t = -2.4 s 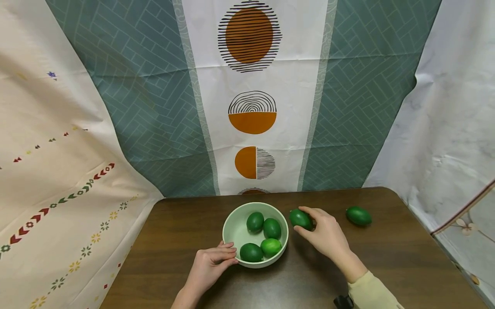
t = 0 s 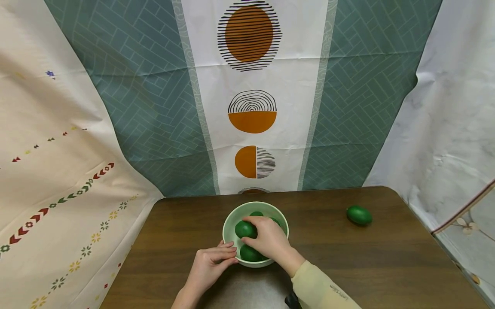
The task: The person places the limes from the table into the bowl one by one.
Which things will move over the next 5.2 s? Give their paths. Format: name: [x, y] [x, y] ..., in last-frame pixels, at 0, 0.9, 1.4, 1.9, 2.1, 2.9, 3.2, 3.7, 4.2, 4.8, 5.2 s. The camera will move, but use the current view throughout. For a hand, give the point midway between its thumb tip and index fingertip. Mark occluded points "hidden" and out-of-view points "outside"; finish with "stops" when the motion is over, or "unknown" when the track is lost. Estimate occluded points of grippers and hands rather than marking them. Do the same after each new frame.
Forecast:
right hand: [240, 229] [232, 233] [233, 235] [233, 236] [234, 236] [234, 232] [235, 230] [243, 222] [255, 217] [268, 212] [277, 209]

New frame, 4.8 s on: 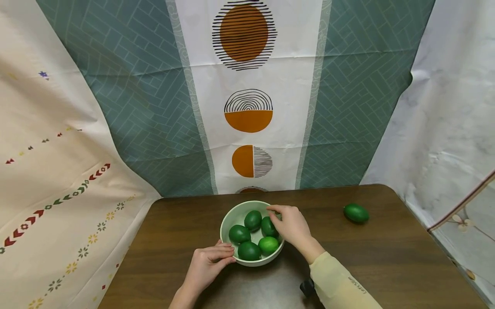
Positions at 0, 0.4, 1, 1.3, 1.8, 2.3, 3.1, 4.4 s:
right hand: [266, 212] [274, 208] [286, 210] [291, 210] [300, 211] [307, 213] [322, 214] [343, 205]

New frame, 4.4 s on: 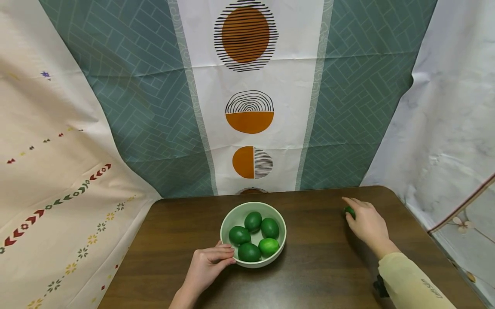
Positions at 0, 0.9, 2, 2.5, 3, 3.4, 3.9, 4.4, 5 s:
dark green lime: [353, 213] [355, 213] [356, 213] [356, 213] [357, 214] [358, 214] [343, 209] [317, 204] [294, 210]
right hand: [343, 207] [350, 213] [352, 213] [353, 213] [353, 213] [353, 213] [339, 206] [315, 203] [290, 209]

